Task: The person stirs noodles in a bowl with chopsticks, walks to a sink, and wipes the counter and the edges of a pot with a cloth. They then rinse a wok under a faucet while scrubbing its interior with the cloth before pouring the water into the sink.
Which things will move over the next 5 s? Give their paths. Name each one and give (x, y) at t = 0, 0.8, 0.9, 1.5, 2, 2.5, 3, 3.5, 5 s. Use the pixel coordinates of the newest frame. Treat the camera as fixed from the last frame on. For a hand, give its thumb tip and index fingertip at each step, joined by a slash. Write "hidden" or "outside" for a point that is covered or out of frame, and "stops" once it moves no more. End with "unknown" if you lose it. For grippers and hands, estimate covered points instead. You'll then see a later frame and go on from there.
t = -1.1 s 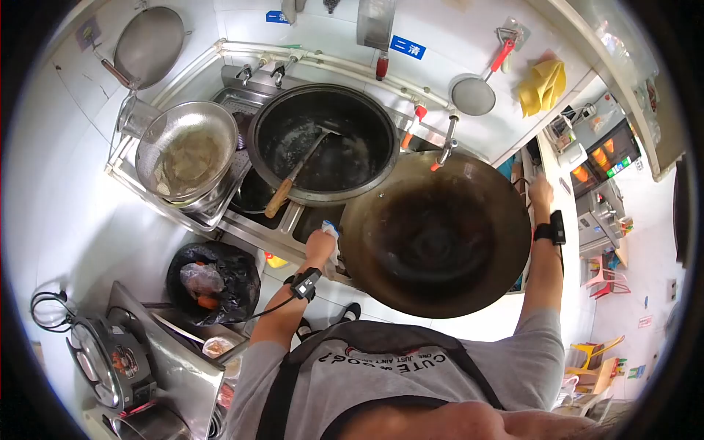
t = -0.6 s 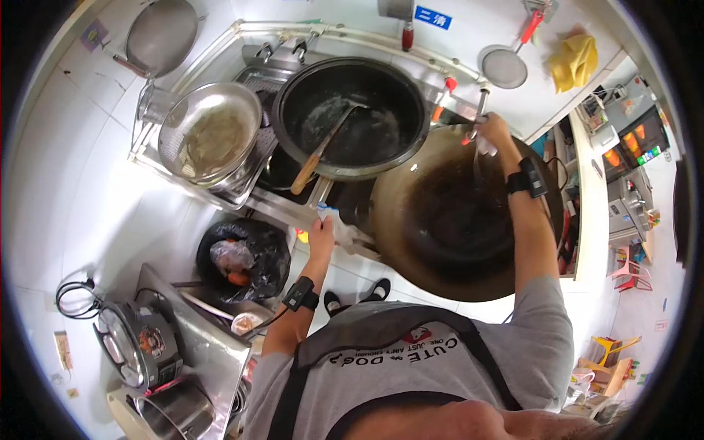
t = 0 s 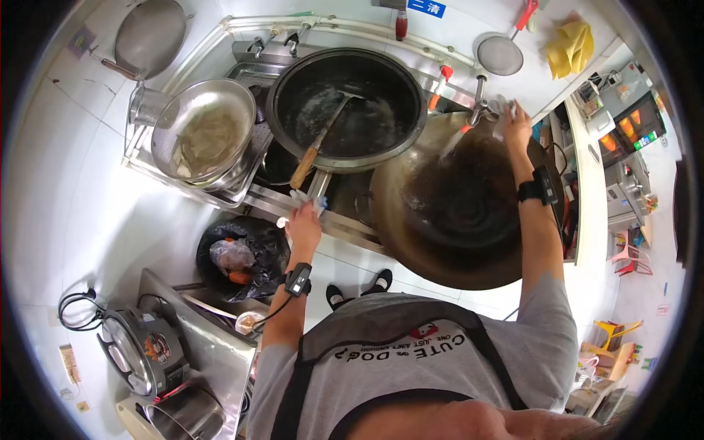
white and blue cloth: (307, 205) (313, 205) (315, 206) (312, 206) (341, 207) (354, 212) stops
small grey scrubbing cloth: (502, 115) (406, 178) (399, 173) (403, 186) (512, 237) (407, 184) (525, 169) (402, 224) (427, 172)
left hand: (315, 213)/(311, 201) (332, 223)/(323, 203) (333, 223)/(324, 203) (332, 223)/(323, 203) (339, 200)/(334, 204) (358, 209)/(356, 210) (359, 209)/(356, 210) (361, 207)/(356, 208) (357, 212)/(353, 211)
right hand: (503, 109)/(513, 101) (397, 196)/(402, 180) (398, 189)/(400, 170) (399, 200)/(408, 187) (500, 263)/(499, 249) (413, 200)/(408, 186) (526, 190)/(524, 174) (415, 240)/(404, 228) (434, 191)/(428, 176)

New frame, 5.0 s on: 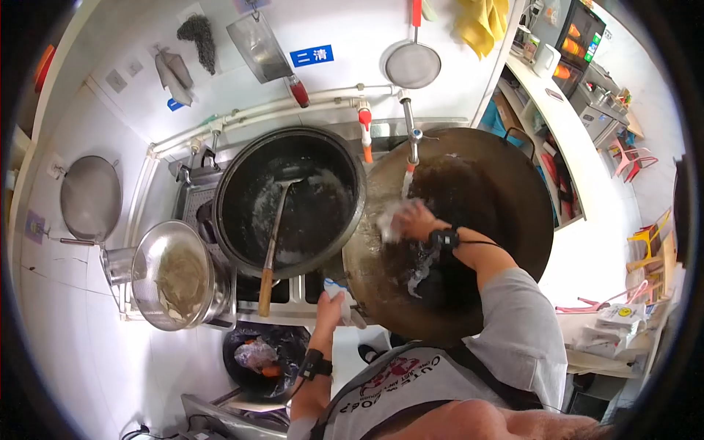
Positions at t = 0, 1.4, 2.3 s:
white and blue cloth: (341, 297) (341, 306) (369, 343)
small grey scrubbing cloth: (395, 221) (354, 240) (530, 197)
left hand: (341, 295)/(338, 293) (339, 301)/(341, 303) (363, 329)/(372, 333)
right hand: (409, 236)/(397, 224) (349, 243)/(353, 240) (513, 217)/(519, 208)

